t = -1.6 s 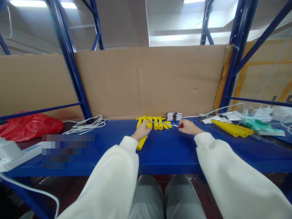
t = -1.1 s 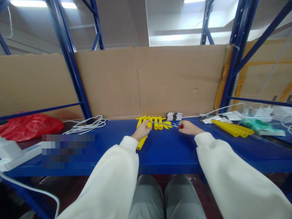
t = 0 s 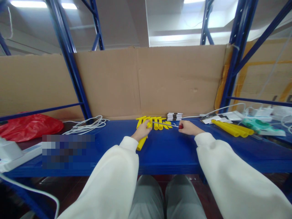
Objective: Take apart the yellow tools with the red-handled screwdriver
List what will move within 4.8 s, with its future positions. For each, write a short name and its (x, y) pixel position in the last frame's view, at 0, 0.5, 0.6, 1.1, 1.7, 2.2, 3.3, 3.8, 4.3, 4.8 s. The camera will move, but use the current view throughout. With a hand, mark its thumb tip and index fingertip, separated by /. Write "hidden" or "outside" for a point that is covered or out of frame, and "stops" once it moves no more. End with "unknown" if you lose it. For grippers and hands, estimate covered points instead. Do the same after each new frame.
right hand: (180, 130)/(179, 129) (180, 131)/(179, 130) (180, 131)/(179, 130) (183, 131)/(179, 129) (181, 133)/(177, 132) (176, 133)/(173, 131) (154, 122)/(154, 124) (163, 120)/(161, 121) (181, 124)/(180, 125) (182, 125)/(180, 126)

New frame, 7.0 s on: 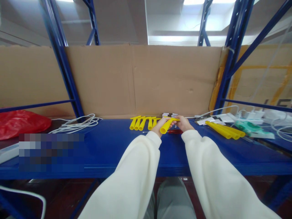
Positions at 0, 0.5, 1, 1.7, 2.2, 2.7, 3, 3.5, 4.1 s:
yellow T-shaped plastic scraper: (167, 125) (166, 126) (163, 123) (140, 124) (140, 127) (140, 127) (140, 127) (142, 129) (146, 125)
left hand: (170, 118)/(175, 117) (170, 120)/(175, 119) (166, 116)/(171, 116) (142, 114)/(138, 108) (142, 117)/(139, 111) (142, 117)/(139, 111) (142, 117)/(140, 112) (147, 121)/(146, 113) (149, 126)/(154, 119)
right hand: (174, 117)/(175, 115) (174, 118)/(174, 116) (176, 119)/(173, 118) (173, 126)/(171, 128) (168, 125)/(169, 130) (168, 122)/(169, 127) stops

